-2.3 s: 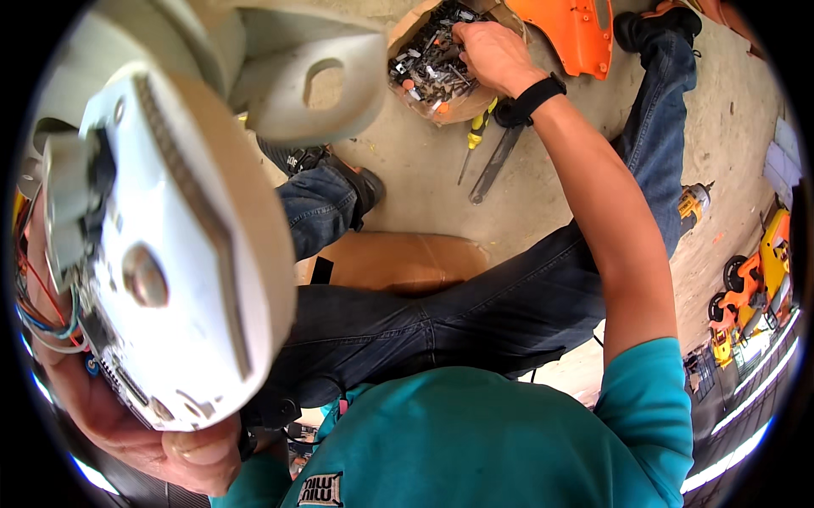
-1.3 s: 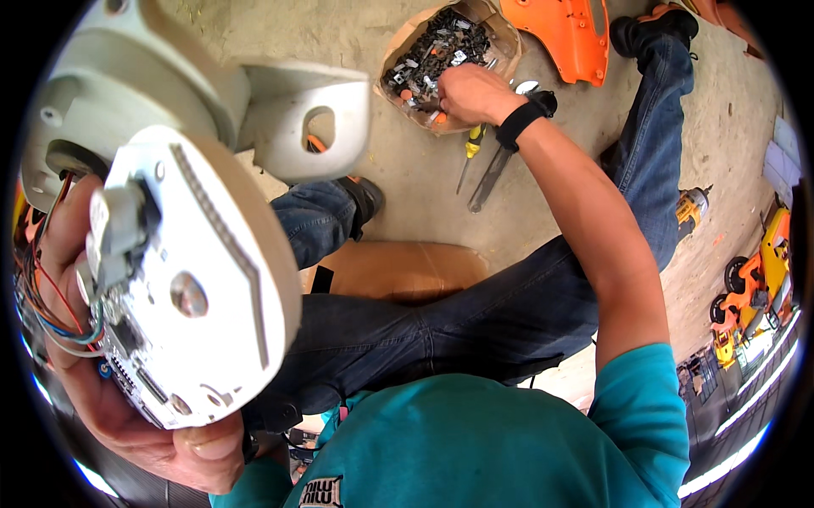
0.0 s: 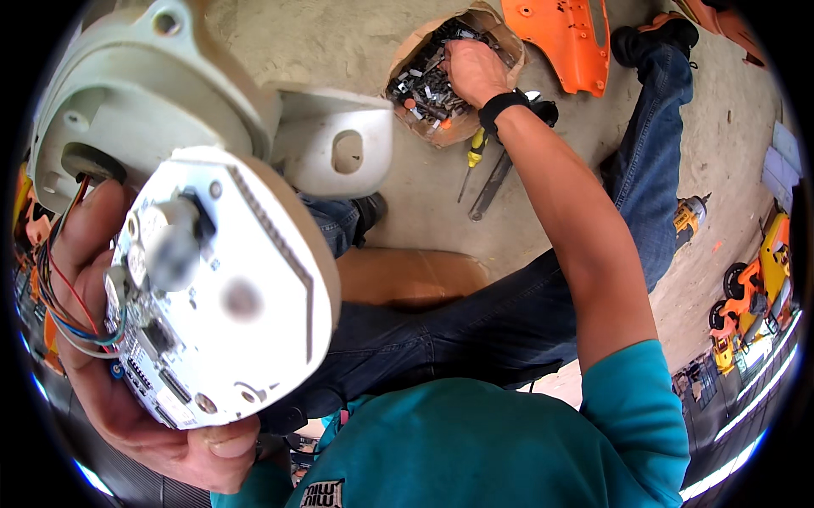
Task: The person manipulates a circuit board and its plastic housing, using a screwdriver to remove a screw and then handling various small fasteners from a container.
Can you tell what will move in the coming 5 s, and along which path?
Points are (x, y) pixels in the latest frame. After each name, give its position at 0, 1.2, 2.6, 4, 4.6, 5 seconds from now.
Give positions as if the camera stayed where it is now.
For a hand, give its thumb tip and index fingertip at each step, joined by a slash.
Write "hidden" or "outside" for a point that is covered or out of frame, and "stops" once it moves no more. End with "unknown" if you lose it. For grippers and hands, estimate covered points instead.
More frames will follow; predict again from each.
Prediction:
white circuit board: (214, 290) (211, 320) (212, 315) (216, 322) (241, 324) (239, 302)
white plastic housing: (159, 102) (151, 139) (161, 138) (156, 143) (154, 157) (165, 144)
left hand: (226, 409)/(94, 211) (243, 446)/(96, 233) (239, 438)/(90, 227) (246, 435)/(101, 220) (274, 452)/(114, 252) (275, 432)/(136, 228)
right hand: (450, 63)/(452, 58) (477, 19)/outside (447, 90)/(445, 84) (470, 60)/(467, 58) (467, 50)/(464, 51) (470, 47)/(471, 47)

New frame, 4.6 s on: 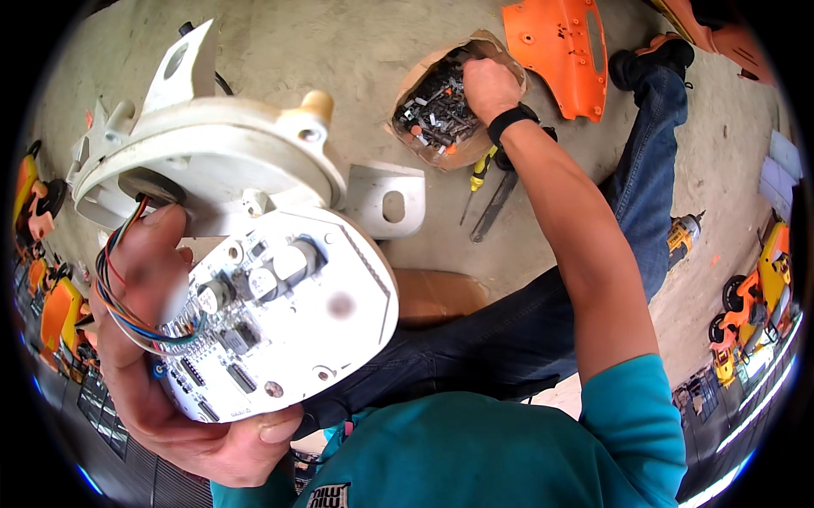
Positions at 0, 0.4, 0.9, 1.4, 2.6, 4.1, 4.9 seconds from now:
white circuit board: (280, 315) (278, 297) (286, 304) (238, 425) (597, 453) (518, 497) (511, 491)
white plastic housing: (210, 165) (220, 154) (223, 159) hidden hidden outside outside
metal screwdriver bit: hidden hidden hidden hidden (714, 478) outside (589, 507)
left hand: (301, 427)/(155, 244) (302, 410)/(176, 225) (317, 414)/(181, 232) (327, 476)/(104, 318) (558, 427)/(602, 503) (485, 439)/outside (488, 435)/outside
right hand: (477, 77)/(474, 77) (480, 74)/(481, 73) (475, 80)/(477, 75) (581, 170)/(550, 134) unknown

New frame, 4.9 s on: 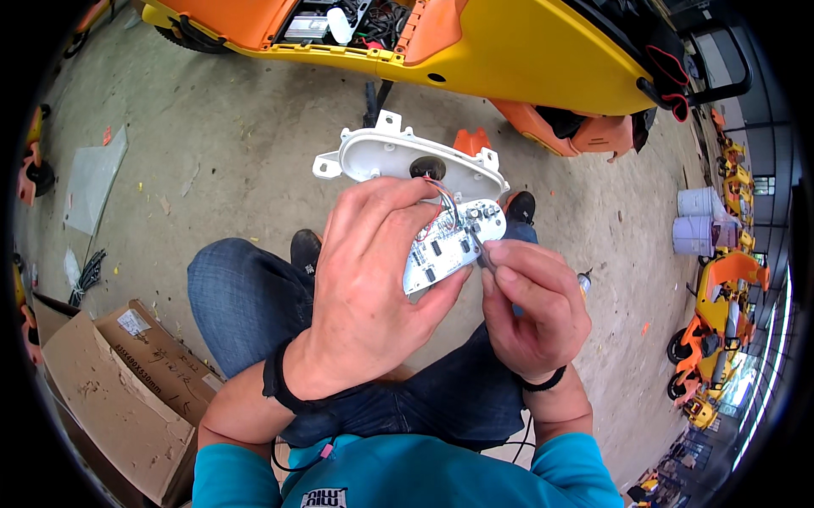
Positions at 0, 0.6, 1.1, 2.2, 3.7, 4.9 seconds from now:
white plastic housing: (417, 160) (415, 157) (422, 160) (423, 159) (431, 171) (437, 168)
metal screwdriver bit: (483, 251) (486, 254) (483, 247) (485, 257) (489, 267) (513, 259)
left hand: (437, 266)/(438, 213) (437, 265)/(436, 208) (439, 271)/(441, 214) (440, 270)/(441, 217) (444, 282)/(441, 224) (446, 279)/(439, 216)
right hand: (480, 276)/(503, 267) (481, 280)/(504, 272) (478, 276)/(497, 267) (483, 288)/(503, 278) (488, 297)/(506, 289) (508, 280)/(544, 280)

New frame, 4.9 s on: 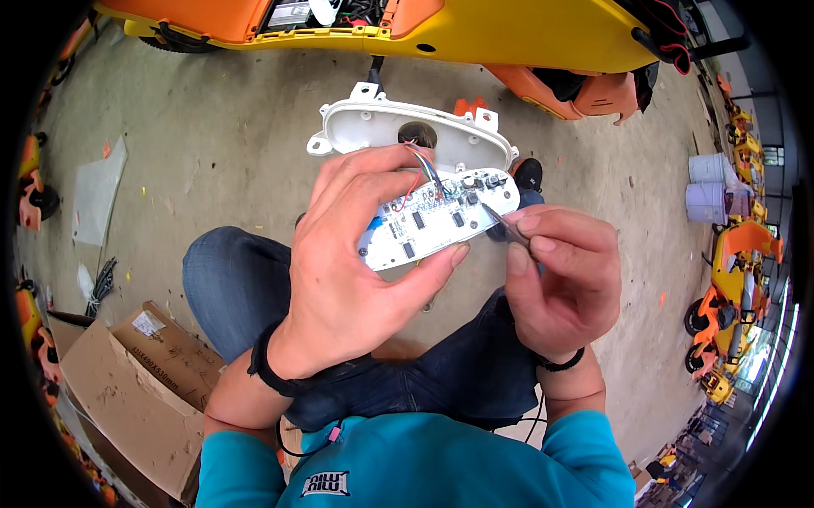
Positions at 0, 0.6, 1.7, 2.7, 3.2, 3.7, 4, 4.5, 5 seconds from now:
white circuit board: (438, 217) (442, 214) (449, 223) (462, 236) (459, 241) (459, 242) (458, 242) hidden hidden
white plastic housing: (415, 132) (430, 143) (436, 137) (446, 145) (448, 148) (452, 145) (451, 145) hidden hidden
metal screwdriver bit: (505, 224) (521, 206) (531, 220) (576, 233) (547, 229) (537, 225) stops
left hand: (436, 250)/(420, 182) (443, 243)/(429, 186) (449, 257)/(438, 187) (454, 267)/(449, 202) stops
right hand: (502, 248)/(539, 245) (535, 221)/(559, 199) (546, 232)/(570, 212) (575, 247)/(613, 224) (538, 240)/(579, 226) (536, 238)/(571, 219) (542, 237)/(577, 216) (546, 237)/(576, 216) (550, 236)/(577, 219)

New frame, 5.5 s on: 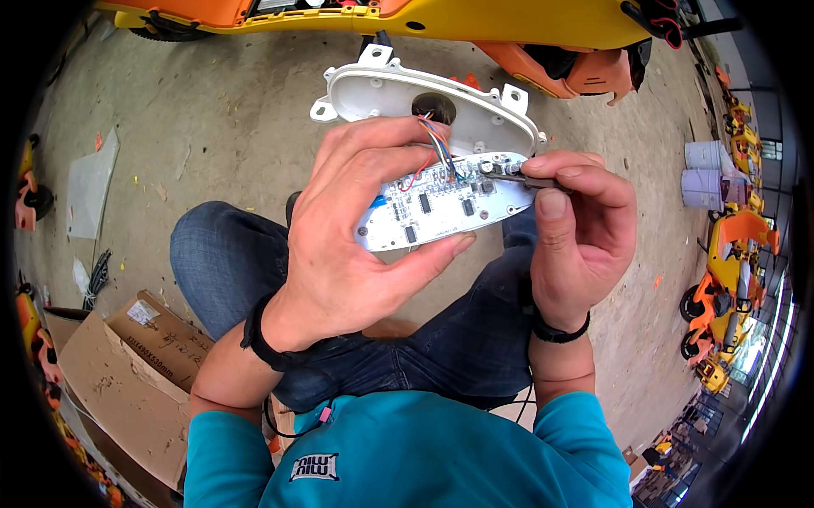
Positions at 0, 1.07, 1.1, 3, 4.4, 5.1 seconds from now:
white circuit board: (441, 201) (445, 203) (445, 203) hidden (451, 217) (452, 216)
metal screwdriver bit: (524, 179) (520, 181) (520, 182) (520, 184) (518, 203) (523, 203)
right hand: (535, 195)/(563, 177) (529, 200)/(558, 180) (528, 200)/(557, 180) (529, 203)/(559, 183) (525, 216)/(554, 201) (518, 218)/(554, 202)

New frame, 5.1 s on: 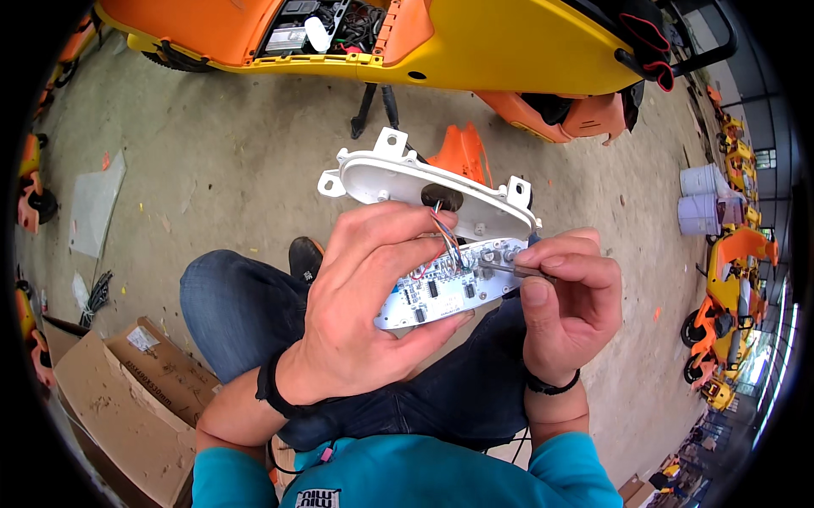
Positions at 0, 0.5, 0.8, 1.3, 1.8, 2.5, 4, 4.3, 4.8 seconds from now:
metal screwdriver bit: (515, 269) (511, 267) (504, 267) (502, 266) (505, 261) (498, 264) (504, 259) (496, 262) (498, 259)

